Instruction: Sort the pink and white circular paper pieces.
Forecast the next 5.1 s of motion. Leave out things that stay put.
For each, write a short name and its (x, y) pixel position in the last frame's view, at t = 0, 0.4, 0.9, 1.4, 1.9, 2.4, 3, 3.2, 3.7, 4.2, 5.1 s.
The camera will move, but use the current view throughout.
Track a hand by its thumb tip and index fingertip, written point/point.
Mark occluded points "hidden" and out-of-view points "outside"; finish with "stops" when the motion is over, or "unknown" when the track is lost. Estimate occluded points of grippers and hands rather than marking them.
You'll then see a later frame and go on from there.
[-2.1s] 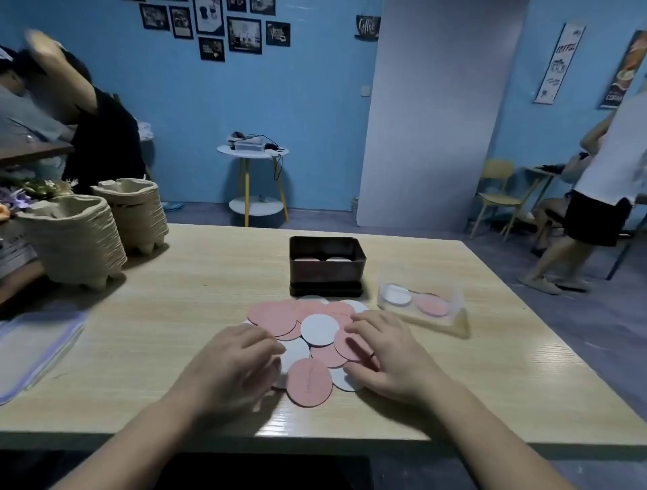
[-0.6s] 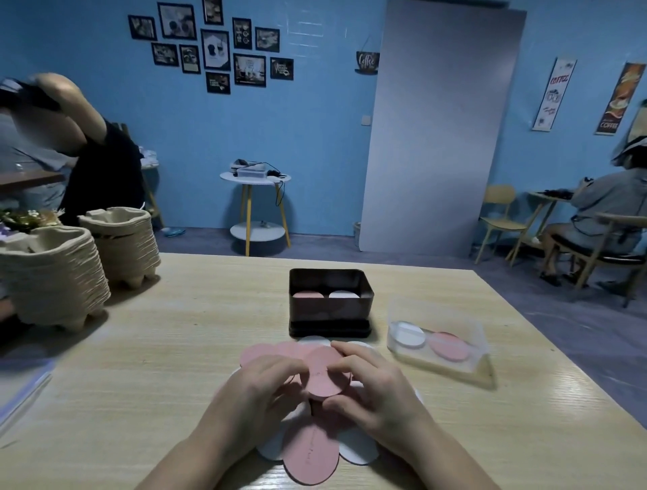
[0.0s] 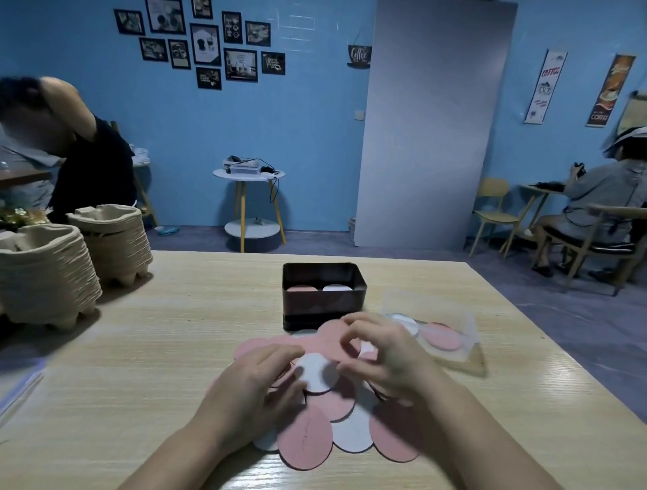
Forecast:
pink paper disc: (339, 339) (351, 344) (351, 348) (352, 345) hidden hidden hidden hidden hidden hidden hidden
white paper disc: (316, 373) (318, 372) (313, 372) (308, 351) (327, 354) (327, 352) (315, 342) (318, 351) (319, 350) hidden hidden
pink paper disc: (267, 361) (267, 361) (267, 361) (267, 361) (267, 361) (267, 361) (267, 361) (267, 360) (290, 349) (316, 344) (325, 326)
left hand: (303, 381)/(304, 357) (313, 381)/(321, 349) (306, 391)/(314, 352) (306, 376)/(304, 340) (319, 378)/(320, 340) (307, 375)/(311, 349) (266, 382)/(274, 350) (262, 386)/(272, 352) (289, 374)/(291, 343) (296, 367)/(299, 344) (293, 350)/(299, 327)
right hand: (335, 367)/(349, 349) (349, 370)/(361, 352) (349, 374)/(360, 356) (348, 372)/(359, 355) (329, 383)/(331, 350) (328, 382)/(331, 354) (312, 367)/(323, 343) (316, 379)/(325, 352) (311, 381)/(316, 339) (315, 371)/(322, 346) (321, 352)/(333, 330)

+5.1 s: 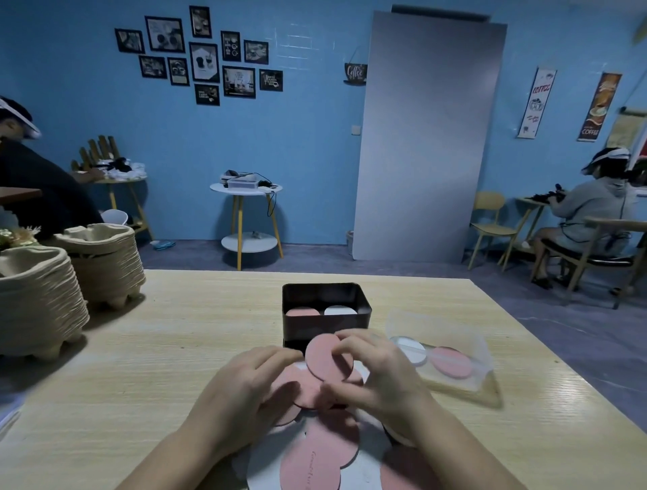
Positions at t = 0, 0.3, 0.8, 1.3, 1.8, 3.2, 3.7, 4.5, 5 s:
pink paper disc: (330, 358) (345, 294) (339, 290) (336, 310) stops
pink paper disc: hidden (344, 383) (344, 383) (344, 383) (344, 383) (330, 380) (329, 381) hidden hidden
pink paper disc: (299, 385) (299, 385) (299, 385) (299, 385) (299, 385) (280, 400) (279, 396) (314, 385) (315, 384)
left hand: (295, 384)/(301, 357) (293, 338)/(300, 314) (294, 342)/(298, 313) (294, 342)/(299, 311) (300, 362)/(305, 344) (278, 413)/(281, 380) (278, 424)/(279, 381) (303, 413)/(303, 374) (299, 401)/(304, 382)
right hand: (325, 386)/(338, 360) (339, 313)/(352, 298) (335, 306)/(347, 293) (334, 310)/(343, 295) (342, 337)/(345, 333) (332, 412)/(335, 385) (329, 409)/(336, 386) (323, 410)/(325, 382) (318, 415)/(324, 390)

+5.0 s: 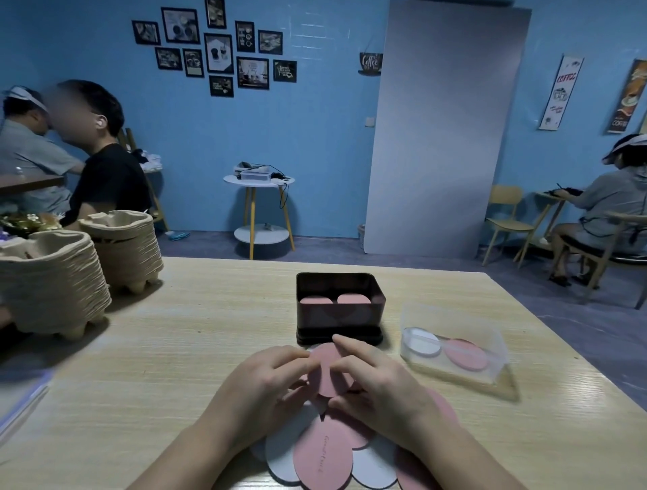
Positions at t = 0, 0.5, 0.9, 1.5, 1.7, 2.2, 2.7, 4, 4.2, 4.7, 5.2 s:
pink paper disc: (330, 370) (345, 367) (347, 364) hidden hidden hidden hidden hidden hidden hidden hidden
pink paper disc: hidden (296, 366) (296, 364) (327, 369) (327, 371) (330, 370) (327, 364) hidden hidden hidden hidden
white paper disc: hidden hidden hidden hidden hidden hidden (292, 369) (325, 362) (326, 362) (327, 364) (337, 321)
left hand: (313, 385)/(318, 367) (300, 382)/(300, 353) (299, 382)/(299, 348) (321, 391)/(326, 358) (318, 395)/(322, 362) (314, 381)/(312, 374) (291, 387)/(295, 355) (302, 380)/(304, 358) (304, 377)/(308, 361) (305, 379)/(308, 365) (298, 342)/(301, 320)
right hand: (332, 399)/(338, 376) (345, 395)/(348, 367) (345, 393)/(351, 368) (330, 395)/(324, 355) (330, 396)/(327, 362) (333, 399)/(335, 371) (325, 394)/(332, 363) (325, 393)/(334, 362) (325, 393)/(334, 363) (325, 395)/(333, 365) (334, 345)/(348, 325)

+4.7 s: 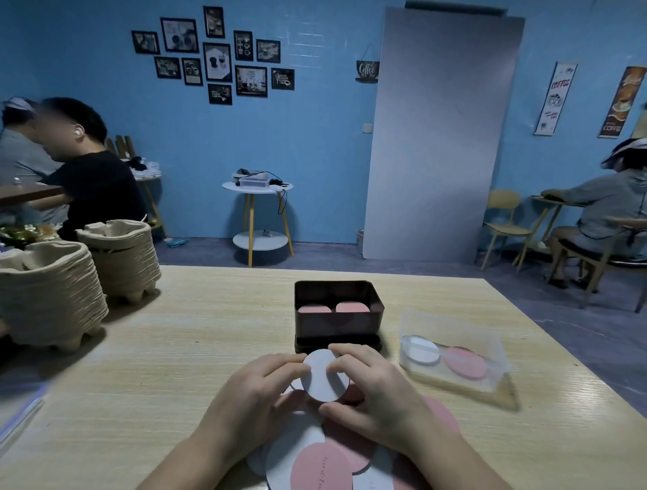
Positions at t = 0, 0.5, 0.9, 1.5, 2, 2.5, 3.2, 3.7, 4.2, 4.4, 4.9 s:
white paper disc: (326, 375) (335, 331) (324, 287) (310, 306) (316, 308) stops
pink paper disc: hidden (353, 382) (353, 382) (353, 382) (353, 382) (354, 381) (364, 372) (380, 433) (380, 465) (382, 459) (366, 459)
pink paper disc: (321, 470) (321, 470) (321, 470) (321, 470) (321, 470) (321, 470) (321, 470) (321, 470) (318, 469) (315, 460) (343, 451)
left hand: (304, 391)/(306, 376) (296, 353)/(299, 330) (297, 330)/(305, 310) (294, 333)/(303, 309) (297, 347)/(302, 332) (308, 398)/(309, 390) (309, 402)/(310, 393) (334, 478)/(335, 442) outside/(331, 449) outside/(325, 447) outside/(349, 442)
right hand: (324, 407)/(332, 375) (332, 356)/(346, 335) (319, 304)/(331, 290) (307, 307)/(317, 293) (337, 332)/(342, 335) (361, 397)/(352, 381) (367, 395)/(365, 372) (385, 468)/(383, 432) outside/(380, 447) outside/(381, 447) outside/(358, 461)

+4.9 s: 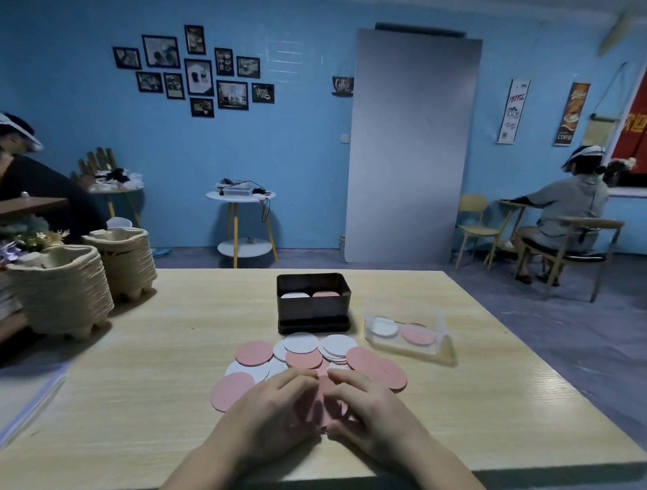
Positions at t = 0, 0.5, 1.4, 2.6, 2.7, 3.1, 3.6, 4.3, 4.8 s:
pink paper disc: (317, 401) (325, 391) (323, 387) (330, 383) (336, 384) hidden hidden hidden hidden
white paper disc: hidden hidden hidden (295, 389) (305, 387) (319, 384) (320, 386) (316, 378) (315, 381)
left hand: (320, 432)/(319, 385) (311, 420)/(315, 388) (304, 400)/(312, 382) (296, 420)/(291, 379) (307, 417)/(300, 382) (311, 415)/(306, 375) (309, 403)/(313, 385) (300, 397)/(303, 372) (295, 398)/(295, 391)
right hand: (329, 426)/(326, 400) (339, 413)/(333, 390) (320, 418)/(326, 396) (325, 411)/(325, 384) (324, 412)/(320, 377) (325, 409)/(325, 384) (325, 413)/(325, 385) (314, 409)/(322, 386) (316, 411)/(322, 391)

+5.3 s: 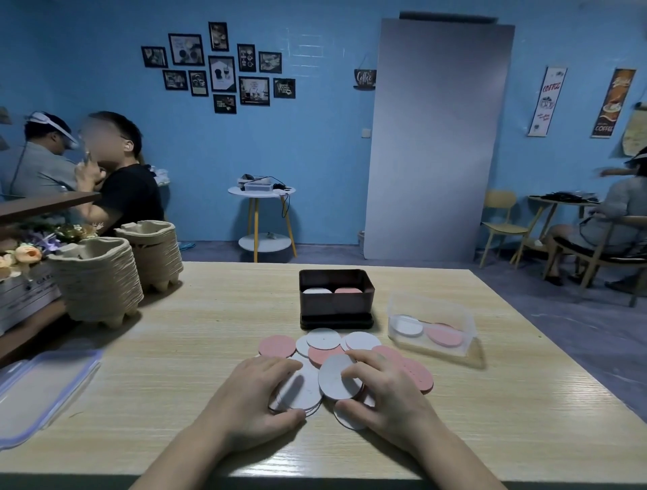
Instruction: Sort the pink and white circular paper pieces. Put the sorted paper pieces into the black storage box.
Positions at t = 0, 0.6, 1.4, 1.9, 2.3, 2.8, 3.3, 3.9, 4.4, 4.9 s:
white paper disc: (298, 385) (301, 383) (340, 372) (340, 375) (339, 374) (311, 373) (310, 373) (314, 370) hidden hidden
pink paper disc: (253, 383) (253, 383) (253, 383) (253, 383) (253, 383) (253, 384) (254, 385) (281, 370) (305, 370) (310, 368)
left hand: (305, 416)/(304, 365) (302, 409)/(302, 375) (331, 396)/(327, 364) (324, 397)/(328, 376) (323, 392)/(328, 375) (290, 390)/(297, 371) (261, 404)/(264, 369) (282, 394)/(282, 361) (300, 393)/(297, 358) (290, 389)/(294, 375)
right hand: (339, 406)/(348, 385) (343, 399)/(352, 383) (343, 397)/(348, 376) (340, 403)/(343, 373) (338, 405)/(339, 373) (314, 399)/(316, 375) (305, 404)/(315, 375) (308, 400)/(315, 372) (309, 393)/(322, 378) (311, 398)/(316, 372)

